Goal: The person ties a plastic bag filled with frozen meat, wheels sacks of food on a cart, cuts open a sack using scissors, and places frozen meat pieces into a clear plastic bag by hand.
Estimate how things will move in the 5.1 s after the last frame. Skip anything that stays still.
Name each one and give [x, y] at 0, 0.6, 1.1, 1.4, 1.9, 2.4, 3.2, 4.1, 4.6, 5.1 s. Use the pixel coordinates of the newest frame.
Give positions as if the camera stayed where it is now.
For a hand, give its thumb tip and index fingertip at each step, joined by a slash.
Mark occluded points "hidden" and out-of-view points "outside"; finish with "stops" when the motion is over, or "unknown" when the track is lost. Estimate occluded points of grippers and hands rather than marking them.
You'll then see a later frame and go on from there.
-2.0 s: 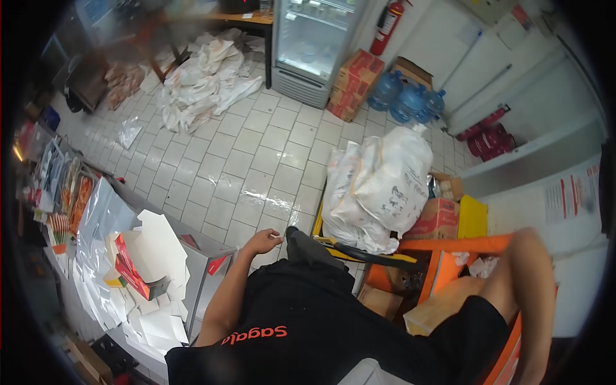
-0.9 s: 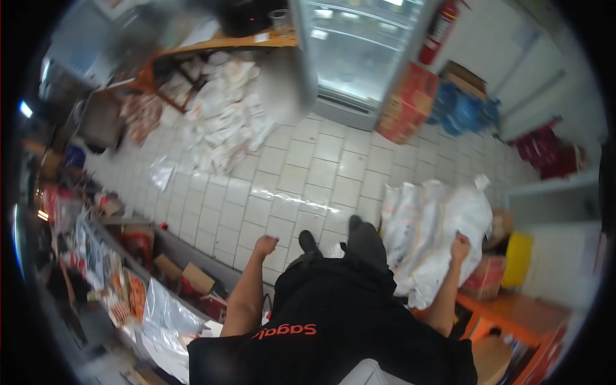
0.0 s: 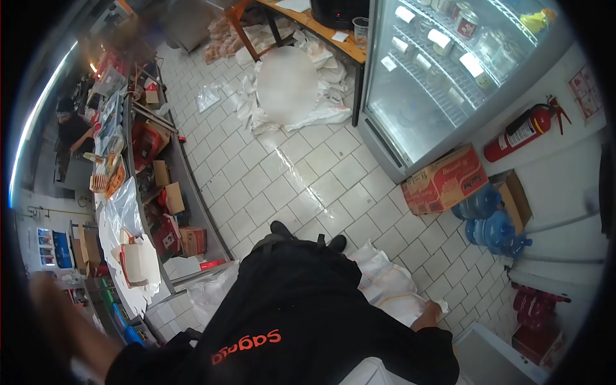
white woven sack with knotted top: [402, 310] [396, 318] [408, 291] [399, 273] [410, 292] [404, 312] [376, 270] [228, 120] [207, 127] [207, 127]
right hand: [429, 303]/[435, 309] [431, 306]/[438, 312] [424, 297]/[426, 303] [421, 282]/[424, 287] [424, 300]/[426, 305] [421, 308]/[425, 315] [359, 242]/[370, 249] [211, 172]/[211, 173] [342, 323]/[341, 327] [338, 331]/[334, 345]

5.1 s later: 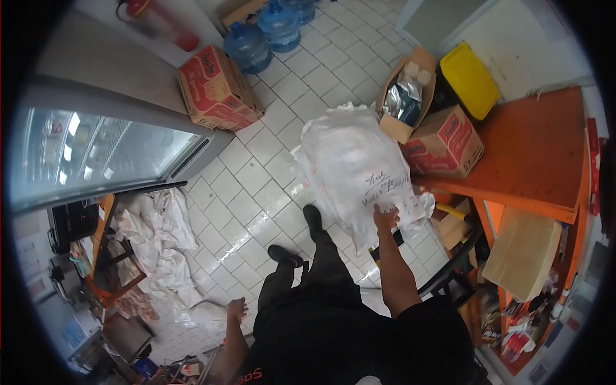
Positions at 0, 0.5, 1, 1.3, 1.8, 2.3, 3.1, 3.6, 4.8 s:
white woven sack with handwriting: [364, 173] [363, 175] [356, 173] [336, 184] [207, 272] [179, 282] stops
left hand: [244, 297]/[245, 301] [280, 240]/[275, 234] [248, 281]/[248, 282] [242, 290]/[245, 286] [231, 323]/[236, 323] [224, 329]/[229, 329] [234, 342]/[238, 338] [233, 327]/[237, 323] [192, 342]/[196, 341]
right hand: [374, 207]/[395, 209] [385, 226]/[373, 236] [387, 230]/[378, 224] [362, 232]/[362, 226] [194, 288]/[199, 288] [220, 281]/[224, 277] [142, 316]/[144, 314] [172, 316]/[171, 310] [137, 295]/[139, 293]

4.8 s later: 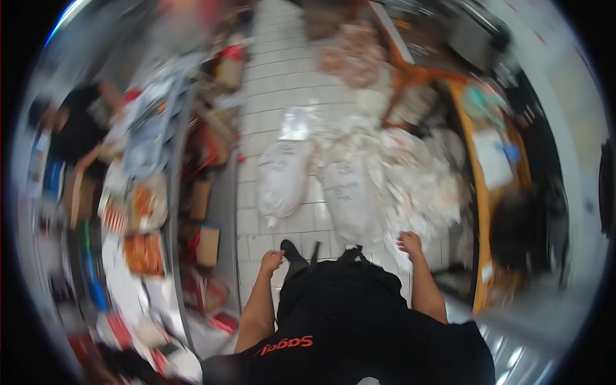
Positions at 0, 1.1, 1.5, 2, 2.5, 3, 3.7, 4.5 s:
metal scissors: hidden hidden hidden hidden [419, 45] [419, 45] [410, 46] [325, 120]
left hand: [283, 251]/[281, 254] [347, 311]/[349, 312] [317, 319]/[319, 319] [273, 315]/[274, 315] [229, 261]/[229, 262] [276, 207]/[276, 211] [282, 186]/[282, 192] [305, 125]/[331, 130]
right hand: [401, 233]/[399, 235] [355, 245]/[353, 241] [357, 233]/[358, 233] [300, 249]/[305, 249] [349, 242]/[352, 244] [356, 178]/[358, 184] [394, 52]/[406, 47] [324, 139]/[326, 134]

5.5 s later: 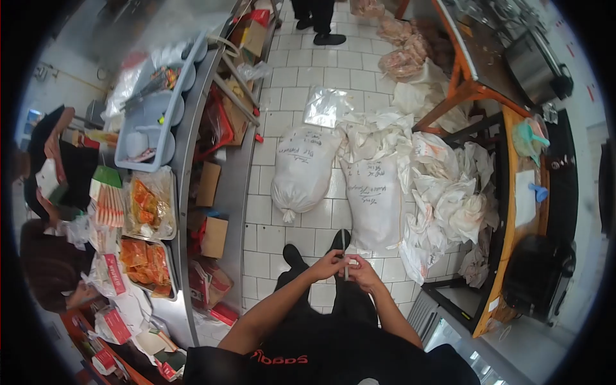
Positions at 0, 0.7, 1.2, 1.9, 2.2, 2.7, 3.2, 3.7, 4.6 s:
metal scissors: [345, 258] [305, 195] [311, 195] [309, 206] [309, 199] [311, 194] [300, 190] [290, 189] [311, 182]
left hand: [350, 261]/[346, 253] [289, 204]/[287, 200] [301, 180]/[292, 177] [288, 183]/[286, 181] [284, 184]/[283, 182] [288, 186]/[283, 184] [303, 196]/[294, 200] [304, 201]/[300, 204] [297, 187]/[285, 176]
right hand: [346, 268]/[346, 255] [308, 208]/[311, 192] [308, 207]/[317, 194] [308, 211]/[314, 209] [309, 201]/[314, 202] [316, 201]/[313, 195] [305, 197]/[303, 191] [291, 192]/[296, 187] [313, 196]/[320, 181]

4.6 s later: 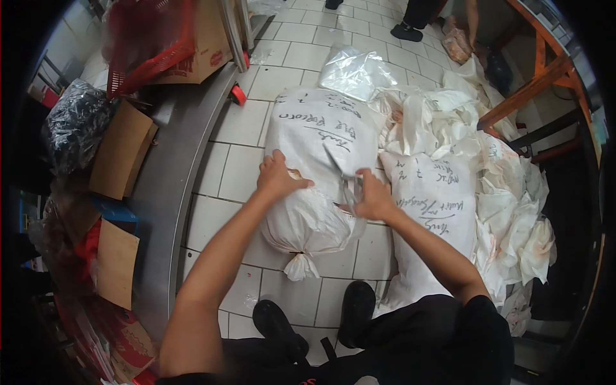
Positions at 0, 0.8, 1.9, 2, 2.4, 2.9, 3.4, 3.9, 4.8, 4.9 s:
white woven sack with knotted top: [318, 171] [326, 192] [328, 193] [326, 194] [326, 191] [328, 189] [326, 191] [327, 190] [321, 186] [322, 186]
metal scissors: [342, 174] [377, 214] [351, 218] [349, 217] [348, 209] [336, 177] [331, 128] [331, 129] [334, 106] [335, 107]
left hand: [305, 185]/[279, 156] [322, 225]/[317, 204] [345, 206]/[341, 202] [340, 203]/[336, 198] [320, 197]/[324, 189] [302, 192]/[302, 183] [294, 182]/[291, 178] [295, 159]/[292, 155] [268, 154]/[265, 147] [264, 154]/[259, 150]
right hand: [344, 208]/[363, 174] [374, 233]/[390, 219] [355, 224]/[340, 232] [349, 229]/[342, 232] [348, 219]/[342, 226] [331, 177]/[334, 182] [320, 115]/[324, 133] [325, 126]/[328, 140] [327, 97]/[336, 106] [330, 107]/[341, 113]

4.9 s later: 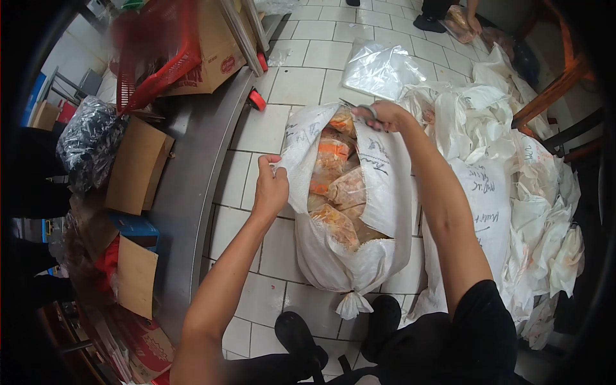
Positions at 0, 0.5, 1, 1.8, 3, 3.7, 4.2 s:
white woven sack with knotted top: [348, 197] [348, 201] [350, 226] [345, 225] stops
metal scissors: [360, 111] [389, 149] [445, 181] [432, 171] hidden [180, 237] [180, 237]
left hand: [282, 169]/[277, 164] [297, 168]/[291, 168] [256, 239]/[249, 241] [298, 200]/[278, 153] [184, 208]/[168, 197] [365, 198]/[340, 157] [350, 185]/[338, 152]
right hand: [354, 111]/[367, 117] [381, 168]/[398, 142] [450, 210]/[460, 202] [428, 210]/[441, 189] [314, 246]/[318, 240] [409, 136]/[414, 132] [383, 98]/[388, 86]

